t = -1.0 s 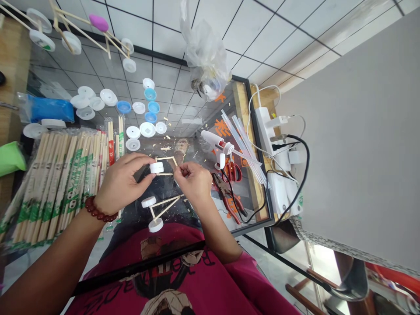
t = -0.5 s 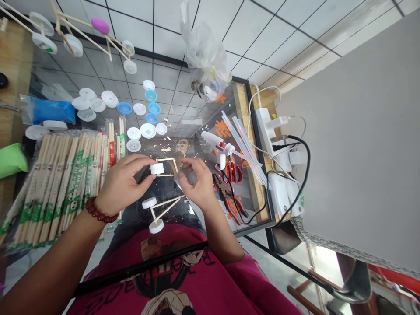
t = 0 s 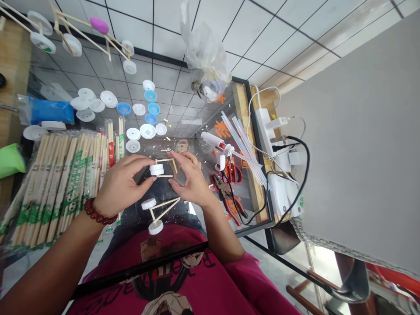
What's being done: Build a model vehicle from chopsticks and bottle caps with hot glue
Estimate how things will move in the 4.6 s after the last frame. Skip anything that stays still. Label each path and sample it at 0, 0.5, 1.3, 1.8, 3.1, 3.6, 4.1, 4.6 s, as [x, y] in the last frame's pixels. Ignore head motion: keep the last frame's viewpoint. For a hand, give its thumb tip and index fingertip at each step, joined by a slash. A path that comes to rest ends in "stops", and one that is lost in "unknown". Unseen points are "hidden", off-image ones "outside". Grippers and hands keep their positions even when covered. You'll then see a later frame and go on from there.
left hand: [152, 174]/[157, 166] [154, 175]/[157, 164] [161, 176]/[157, 161] [162, 174]/[157, 164] [161, 173]/[156, 163] [161, 173]/[156, 164] [161, 174]/[155, 164] [157, 176]/[150, 156]
right hand: [173, 180]/[167, 153] [172, 177]/[166, 153] [176, 179]/[176, 167] [177, 180]/[175, 172] [183, 182]/[168, 174] [186, 182]/[174, 169] [186, 183]/[171, 174] [200, 181]/[193, 179]

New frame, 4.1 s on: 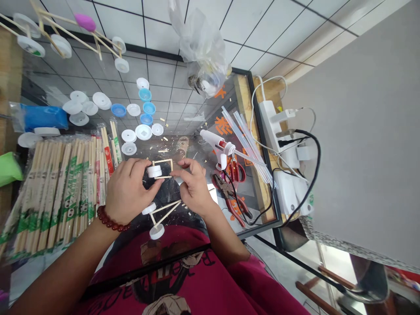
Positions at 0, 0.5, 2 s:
white hot glue gun: [216, 142] [216, 142] [206, 167]
left hand: [159, 176]/[152, 166] [155, 178]/[146, 158] [160, 178]/[146, 154]
right hand: [185, 184]/[169, 175] [200, 183]/[191, 181] [207, 177]/[202, 165]

